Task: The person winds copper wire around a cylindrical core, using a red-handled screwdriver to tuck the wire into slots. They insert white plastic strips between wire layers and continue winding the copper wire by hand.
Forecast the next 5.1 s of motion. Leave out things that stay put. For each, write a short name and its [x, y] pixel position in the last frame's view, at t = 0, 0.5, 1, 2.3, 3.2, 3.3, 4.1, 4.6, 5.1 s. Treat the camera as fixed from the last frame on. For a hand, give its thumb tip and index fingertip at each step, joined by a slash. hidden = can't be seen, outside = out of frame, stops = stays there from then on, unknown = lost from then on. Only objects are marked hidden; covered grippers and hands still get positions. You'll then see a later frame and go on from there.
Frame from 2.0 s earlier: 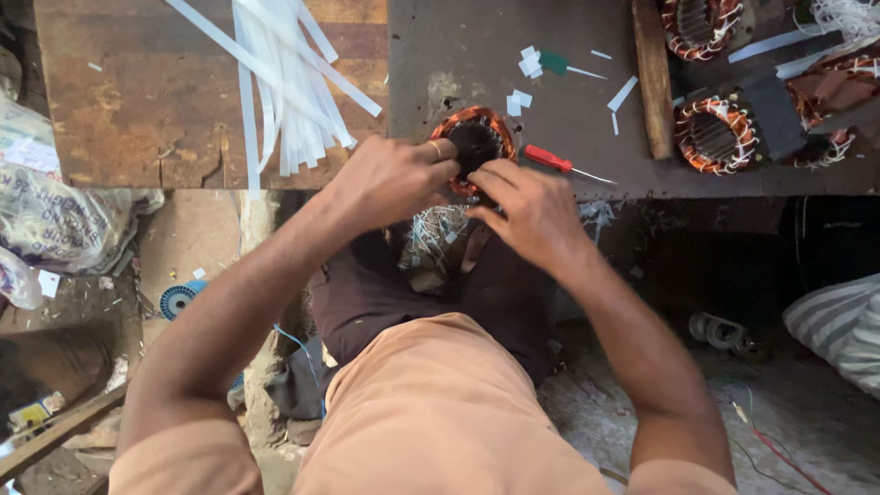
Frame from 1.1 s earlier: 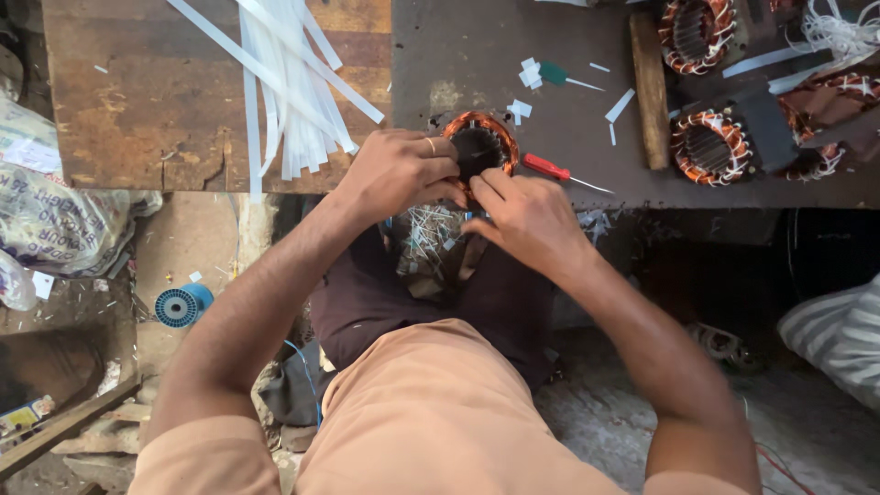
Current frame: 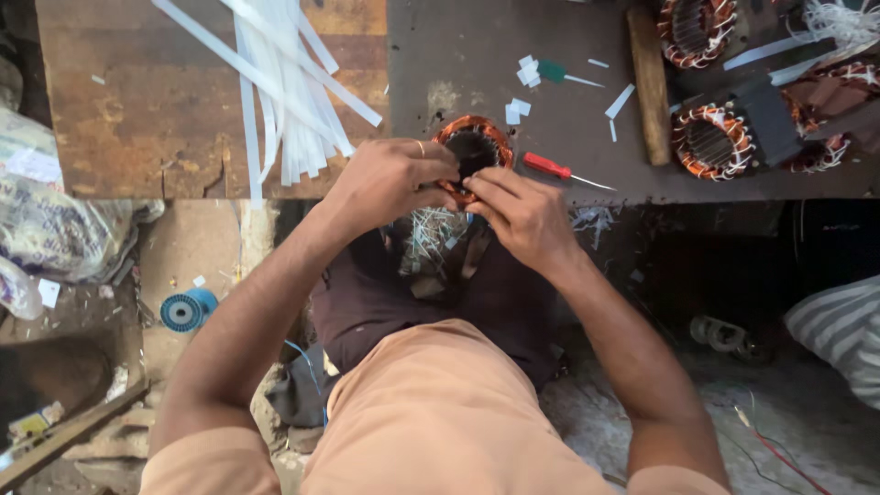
copper-wound stator core: [470, 158] [467, 161] [460, 167] [463, 157] [459, 156] [457, 157] [439, 150] stops
thin copper wire strand: hidden hidden hidden hidden hidden hidden [500, 243] [496, 256] [502, 300]
left hand: [451, 207]/[451, 175] [469, 134]/[466, 101] [455, 79]/[460, 75] [477, 180]/[476, 160] [514, 215]/[510, 127] [500, 206]/[519, 136] [473, 232]/[490, 202] [516, 337]/[536, 329] [497, 160]/[505, 141]
right hand: [467, 208]/[470, 183] [506, 139]/[508, 113] [497, 197]/[515, 193] [495, 146]/[494, 123] [544, 148]/[538, 148] [584, 150]/[574, 152] [520, 272]/[514, 272] [480, 186]/[488, 172] [526, 159]/[522, 155]

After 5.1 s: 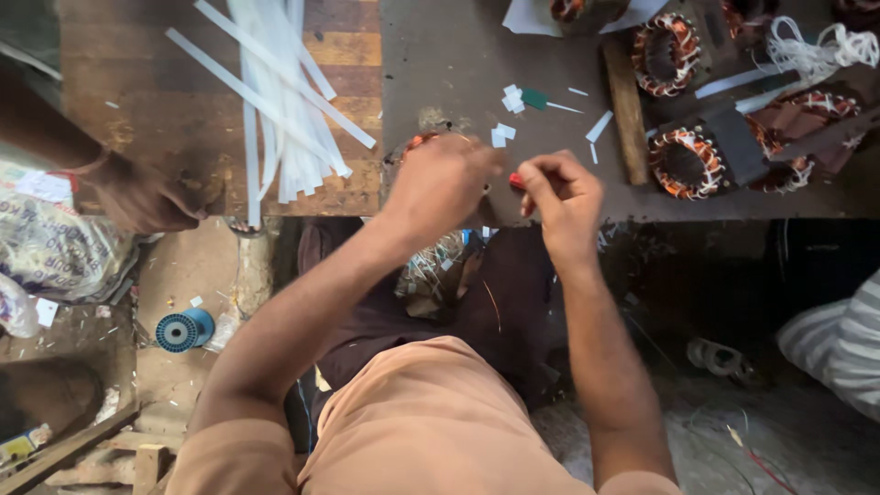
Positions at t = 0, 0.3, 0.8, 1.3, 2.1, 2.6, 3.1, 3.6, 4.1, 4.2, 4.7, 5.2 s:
thin copper wire strand: [492, 305] [492, 305] [493, 187] [492, 242] [498, 162] [495, 171] [493, 181] [491, 178] [490, 175] [490, 175] hidden hidden
left hand: [489, 173]/[496, 155] [487, 179]/[477, 156] [446, 213]/[442, 189] [446, 217]/[462, 195] [486, 216]/[454, 130] [431, 229]/[448, 151] [456, 214]/[465, 151] [466, 181]/[461, 172] [449, 204]/[449, 189] [449, 206]/[448, 196] [448, 206]/[445, 194] [451, 199]/[442, 192]
right hand: [517, 173]/[513, 168] [501, 169]/[493, 171] [565, 155]/[559, 156] [528, 247]/[524, 246] [531, 152]/[524, 152] [480, 190]/[482, 158] [524, 180]/[526, 179] [463, 199]/[471, 179] [522, 195]/[523, 193] [486, 213]/[490, 201] [509, 209]/[509, 211] [469, 209]/[478, 190]

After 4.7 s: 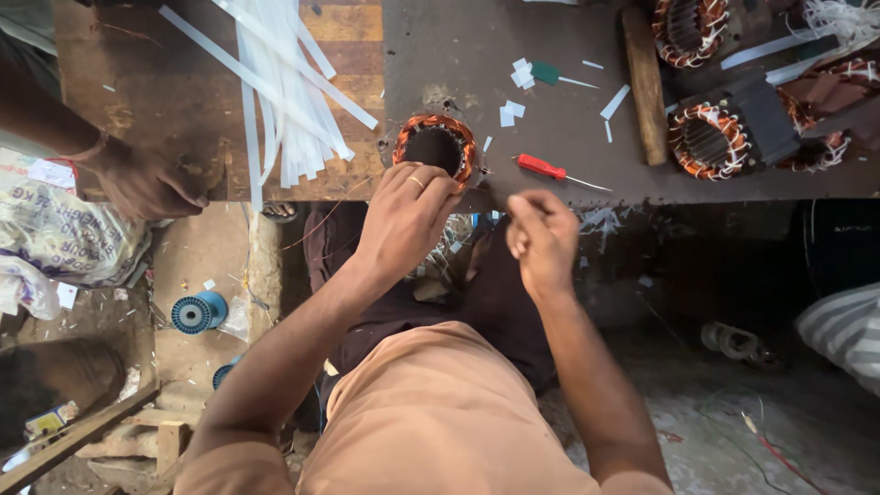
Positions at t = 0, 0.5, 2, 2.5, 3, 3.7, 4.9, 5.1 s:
left hand: [456, 199]/[453, 187] [459, 192]/[450, 184] [448, 203]/[448, 188] [451, 210]/[462, 180] [469, 260]/[478, 245] [469, 244]/[479, 218] [462, 214]/[456, 185] [463, 202]/[449, 194]
right hand: [518, 201]/[519, 203] [477, 202]/[487, 183] [529, 207]/[520, 220] [498, 275]/[490, 284] [475, 222]/[464, 219] [487, 291]/[471, 291] [544, 174]/[535, 173] [570, 161]/[561, 162]

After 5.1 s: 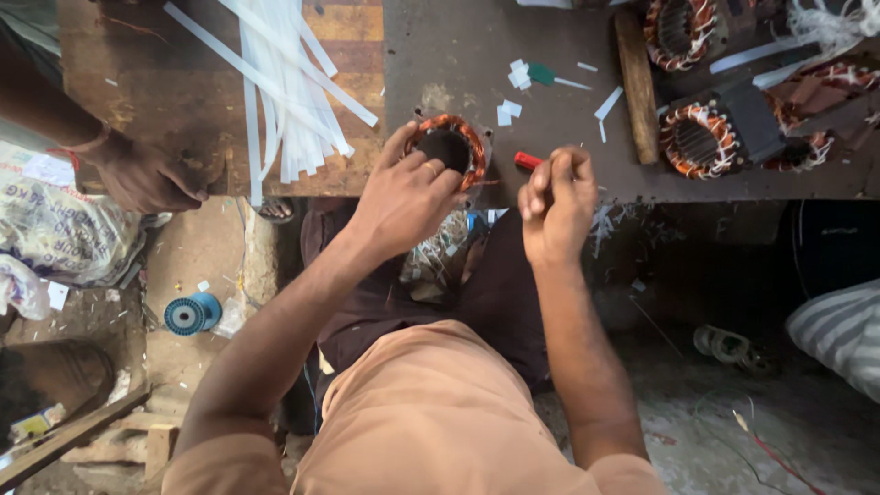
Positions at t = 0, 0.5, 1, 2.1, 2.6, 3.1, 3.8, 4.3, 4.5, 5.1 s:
copper-wound stator core: [444, 154] [446, 149] [442, 160] [446, 159] [441, 163] [445, 159] [442, 158] [457, 145] [474, 144] [460, 146]
thin copper wire strand: [491, 183] hidden hidden hidden hidden hidden hidden [506, 200] [535, 197] [501, 255]
left hand: [461, 195]/[447, 187] [462, 198]/[445, 187] [500, 283]/[517, 264] [479, 110]/[485, 83] [477, 106]/[486, 88] [485, 135]/[513, 94] [481, 199]/[503, 138] [440, 199]/[503, 170] [471, 208]/[511, 150] [475, 239]/[495, 212]
right hand: [567, 154]/[558, 155] [516, 242]/[499, 256] [540, 181]/[538, 156] [487, 141]/[489, 146] [476, 157]/[477, 141] [532, 135]/[523, 138] [495, 163]/[488, 151] [555, 186]/[544, 190] [591, 203]/[579, 212] [518, 288]/[513, 286]

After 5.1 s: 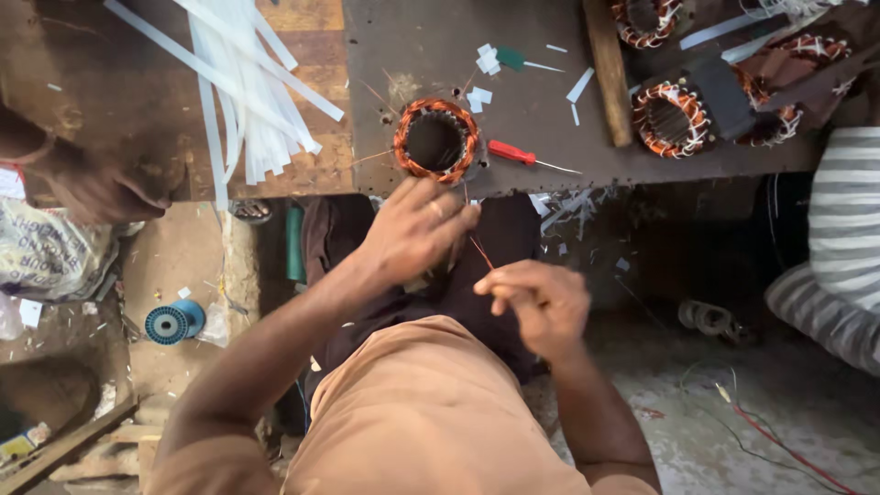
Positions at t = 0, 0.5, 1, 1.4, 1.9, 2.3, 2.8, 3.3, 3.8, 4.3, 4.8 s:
thin copper wire strand: [481, 252] [517, 259] [497, 204] [485, 172] [494, 195] [502, 215] [503, 199] hidden hidden hidden hidden
left hand: [455, 237]/[473, 209] [486, 282]/[500, 260] [461, 189]/[460, 167] [449, 191]/[464, 150] [463, 189]/[449, 180] [460, 183]/[456, 159] [461, 182]/[465, 157] [463, 214]/[482, 188] [491, 386]/[512, 360] [472, 170]/[483, 126] [465, 161]/[480, 123]
right hand: [500, 284]/[495, 283] [484, 162]/[482, 154] [524, 165]/[516, 162] [524, 152]/[520, 151] [540, 181]/[538, 186] [531, 223]/[533, 225] [552, 194]/[551, 191] [494, 246]/[494, 247] [493, 167]/[496, 139] [497, 160]/[500, 142] [479, 171]/[489, 164]

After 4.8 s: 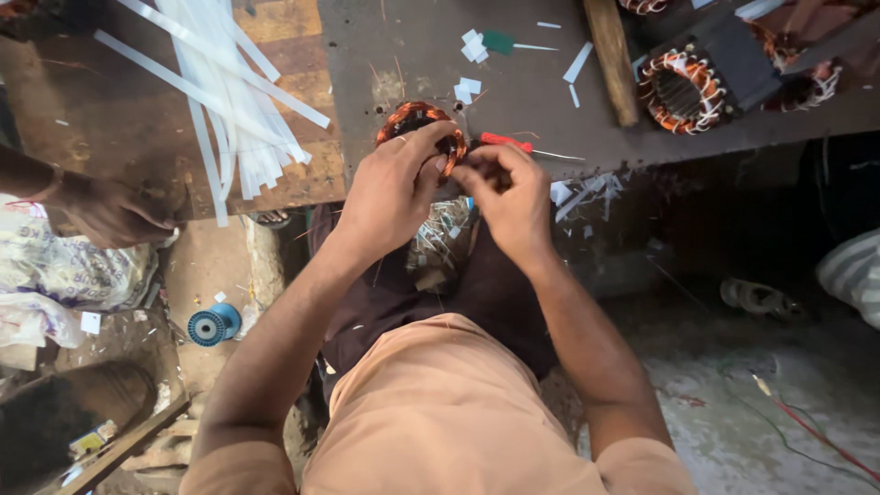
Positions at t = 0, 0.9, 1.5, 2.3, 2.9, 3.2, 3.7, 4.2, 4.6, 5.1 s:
copper-wound stator core: [421, 143] [419, 147] [395, 151] [400, 150] [400, 152] [402, 150] [399, 152] [392, 154] [387, 159] [372, 154]
thin copper wire strand: hidden [508, 158] hidden hidden hidden [481, 168] hidden hidden hidden hidden
left hand: [437, 162]/[448, 122] [473, 209]/[453, 131] [374, 205]/[408, 170] [461, 408]/[487, 386] [433, 191]/[428, 168] [434, 204]/[417, 172] [434, 194]/[416, 183] [430, 198]/[437, 184] [352, 186]/[345, 165] [373, 185]/[375, 184]
right hand: [458, 170]/[469, 161] [551, 158]/[539, 161] [543, 212]/[538, 225] [467, 161]/[469, 154] [460, 186]/[461, 161] [532, 162]/[517, 170] [506, 176]/[513, 185] [483, 195]/[474, 165] [471, 194]/[461, 189] [399, 206]/[387, 200]

